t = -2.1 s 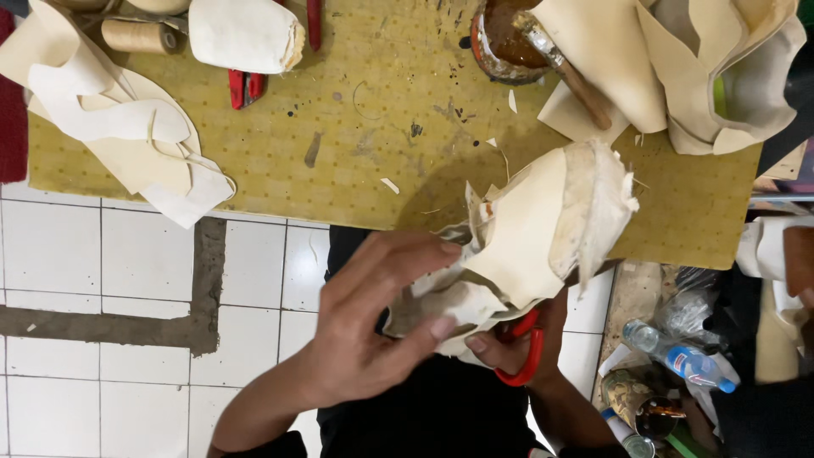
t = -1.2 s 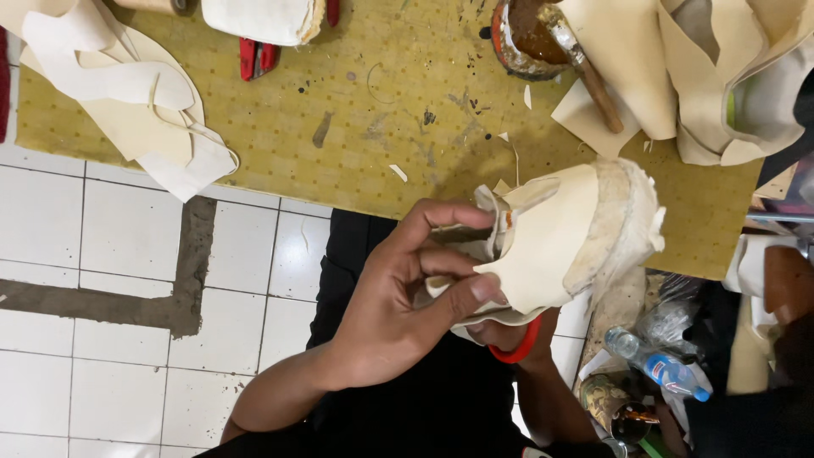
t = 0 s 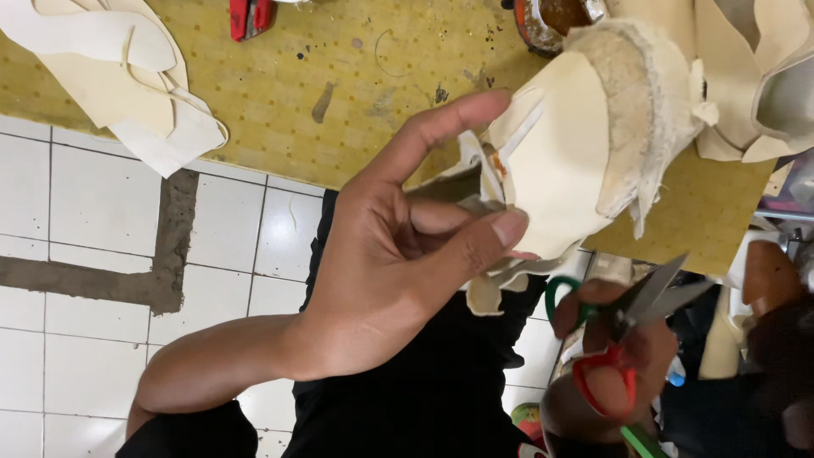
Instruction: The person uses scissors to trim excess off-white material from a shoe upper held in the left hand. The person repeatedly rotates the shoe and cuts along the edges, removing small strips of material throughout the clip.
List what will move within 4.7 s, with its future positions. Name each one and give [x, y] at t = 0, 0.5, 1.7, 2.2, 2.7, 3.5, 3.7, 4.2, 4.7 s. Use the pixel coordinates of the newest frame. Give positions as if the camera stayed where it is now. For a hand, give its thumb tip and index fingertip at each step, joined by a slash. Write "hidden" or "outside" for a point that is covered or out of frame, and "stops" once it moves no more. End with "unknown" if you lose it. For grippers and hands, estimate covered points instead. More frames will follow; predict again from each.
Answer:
off-white shoe upper: [566, 165] [598, 181] [599, 208] [602, 198] [601, 200] [599, 219] [598, 223] [591, 236] [590, 249]
scissors with red and green handles: [613, 324] [604, 389] [611, 392] [606, 382] [610, 378] [612, 384] [612, 385] [616, 391] [633, 397]
left hand: [516, 233]/[498, 103] [538, 254]/[525, 101] [539, 275]/[527, 128] [540, 271]/[524, 116] [539, 265]/[528, 115] [538, 280]/[534, 139] [536, 282]/[535, 142] [538, 292]/[552, 164] [533, 302]/[577, 184]
right hand: [608, 390]/[582, 299] outside/[542, 367] [625, 453]/[547, 376] outside/[550, 366] [625, 457]/[557, 367] outside/[561, 383] [616, 429]/[562, 382] [591, 408]/[577, 399] [614, 439]/[584, 367]

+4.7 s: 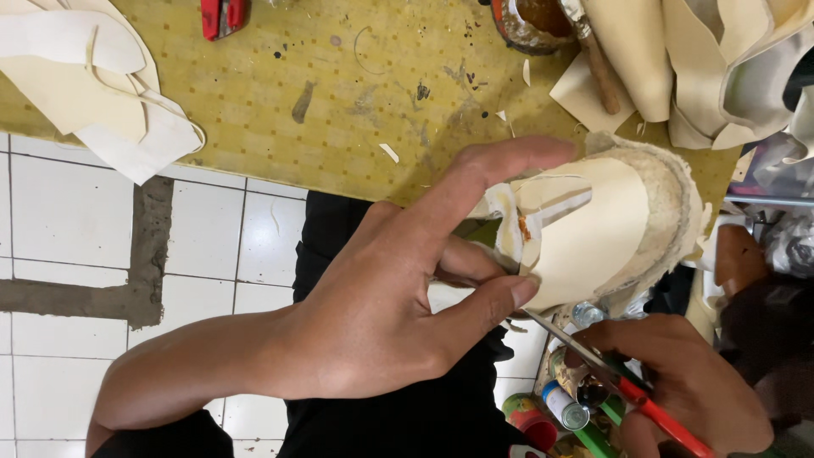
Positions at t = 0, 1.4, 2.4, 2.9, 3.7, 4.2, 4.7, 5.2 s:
off-white shoe upper: [579, 235] [550, 185] [490, 194] [464, 217] [481, 215] [486, 215] [510, 219] [494, 191]
scissors with red and green handles: [621, 379] [608, 272] [590, 254] [568, 189] [583, 181] [587, 183] [615, 186] [573, 240]
left hand: [525, 290]/[564, 172] [497, 242]/[511, 188] [455, 242]/[476, 231] [492, 214]/[488, 193] [514, 174]/[511, 177] [522, 175]/[512, 179] [547, 179]/[536, 168] [510, 233]/[458, 111]
right hand: [605, 421]/[573, 354] [523, 355]/[587, 236] [517, 257]/[582, 246] [505, 214]/[560, 192] [521, 210]/[566, 178] [526, 206]/[576, 176] [551, 210]/[600, 178] [519, 245]/[591, 224]

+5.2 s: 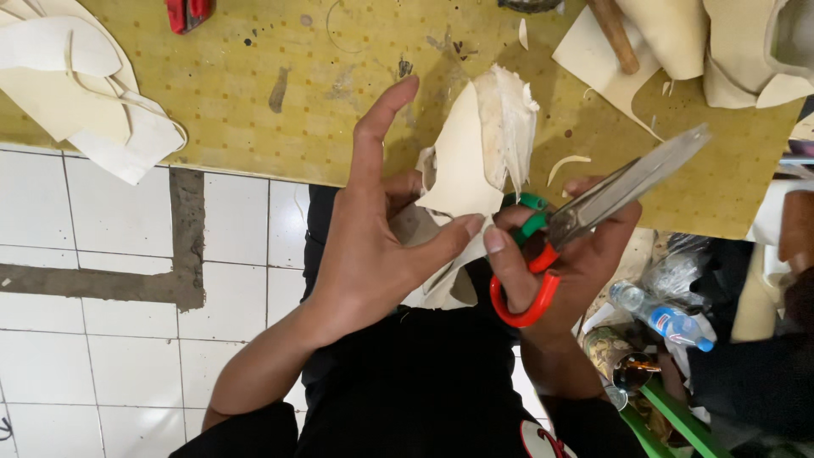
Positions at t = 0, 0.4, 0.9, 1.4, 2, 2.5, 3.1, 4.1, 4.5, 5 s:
off-white shoe upper: [466, 178] [477, 196] [476, 188] [438, 216] [465, 168] [492, 149] [498, 152] stops
scissors with red and green handles: [560, 229] [581, 238] [595, 239] [592, 245] [622, 249] [608, 203] [620, 167] [631, 174] [628, 237] [628, 232]
left hand: [481, 226]/[416, 92] [489, 261]/[445, 170] [502, 296]/[505, 261] [438, 298]/[452, 314] [484, 209]/[497, 213] [524, 190]/[534, 184] [528, 178]/[521, 201] [547, 170]/[489, 197] stops
right hand: [500, 235]/[580, 211] [511, 252]/[578, 210] [517, 234]/[598, 208] [503, 227]/[578, 215] [540, 218]/[610, 218] [547, 195]/[634, 182] [551, 172]/[620, 158] [594, 233]/[615, 168] [591, 283]/[629, 229] [583, 270]/[624, 222]

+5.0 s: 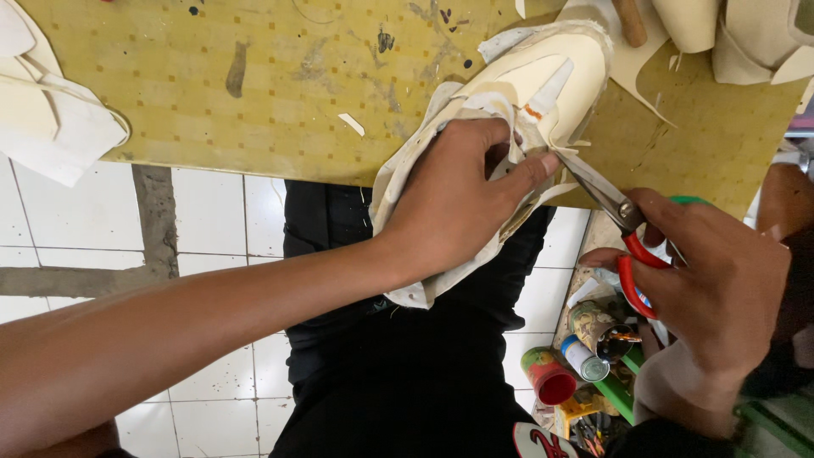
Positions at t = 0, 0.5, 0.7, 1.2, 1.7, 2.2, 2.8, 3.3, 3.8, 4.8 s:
off-white shoe upper: [499, 134] [498, 132] [497, 133] [498, 134] [497, 134] [496, 135] [498, 136] [504, 137] [518, 157] [505, 131]
scissors with red and green handles: [632, 219] [636, 217] [638, 215] [642, 211] [645, 207] [647, 207] [649, 205] [674, 201] [671, 216] [598, 255]
left hand: [554, 158]/[486, 189] [554, 157]/[487, 185] [553, 158]/[486, 186] [553, 158]/[485, 183] [554, 158]/[485, 182] [554, 159]/[487, 184] [555, 161]/[487, 183] [560, 170]/[491, 190] [550, 222]/[548, 213] [537, 187]/[535, 195]
right hand: [583, 259]/[628, 208] [585, 246]/[634, 203] [590, 244]/[640, 208] [594, 241]/[649, 207] [608, 241]/[653, 231] [607, 240]/[657, 220] [683, 271]/[635, 225] [627, 230]/[673, 206] [584, 223]/[638, 200] [537, 271]/[600, 222]

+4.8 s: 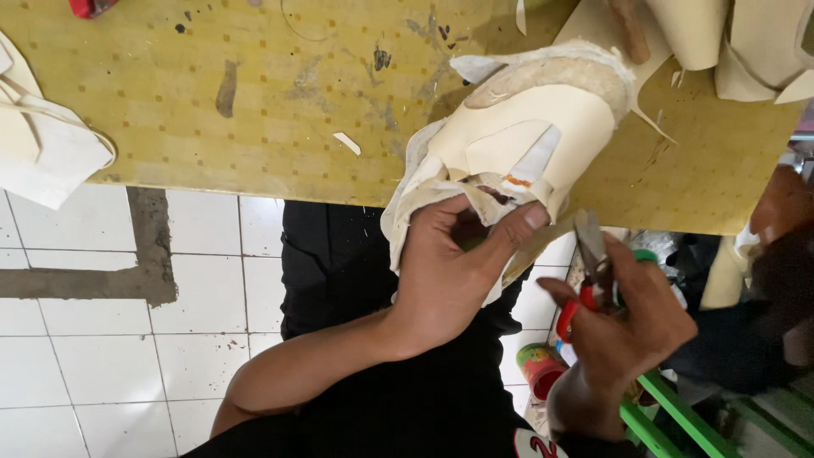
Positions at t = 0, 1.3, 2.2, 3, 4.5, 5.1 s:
off-white shoe upper: [509, 159] [533, 147] [535, 147] [512, 167] [474, 197] [489, 199]
scissors with red and green handles: [600, 277] [638, 255] [644, 260] [591, 331] [501, 346] [523, 343]
left hand: [541, 217]/[539, 225] [570, 196]/[573, 192] [572, 196]/[571, 201] [524, 220]/[532, 217] [463, 248]/[472, 219] [472, 252]/[487, 235]
right hand: [538, 293]/[603, 243] [595, 255]/[654, 249] [603, 255]/[646, 275] [636, 391]/[546, 375] [505, 396]/[469, 378] [578, 401]/[492, 381]

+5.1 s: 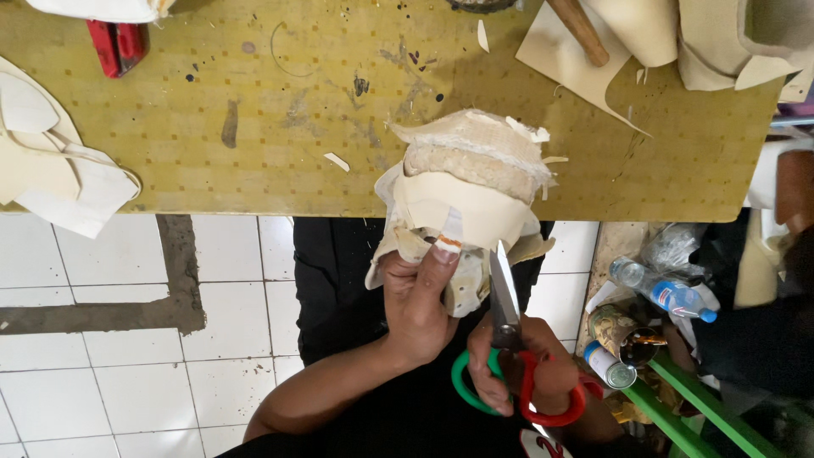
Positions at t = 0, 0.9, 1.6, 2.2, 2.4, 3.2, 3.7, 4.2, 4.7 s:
off-white shoe upper: [463, 204] [449, 218] [448, 244] [473, 261] [482, 265] [487, 257] [488, 271] [487, 284] [467, 284]
scissors with red and green handles: [507, 337] [492, 358] [488, 372] [520, 380] [530, 384] [537, 375] [546, 377] [556, 387] [557, 395]
left hand: [451, 253]/[465, 237] [451, 273]/[442, 228] [445, 295]/[429, 247] [447, 308]/[461, 294] [454, 313]/[468, 344] [465, 305]/[446, 356] [468, 314]/[445, 369] [471, 329]/[422, 387] [454, 337]/[434, 379]
right hand: [556, 387]/[483, 377] [551, 399]/[453, 394] [520, 410]/[456, 407] [523, 405]/[489, 401] [562, 433]/[492, 394] [543, 424]/[497, 374] [555, 433]/[506, 372] [560, 439]/[538, 408] outside/[530, 400]

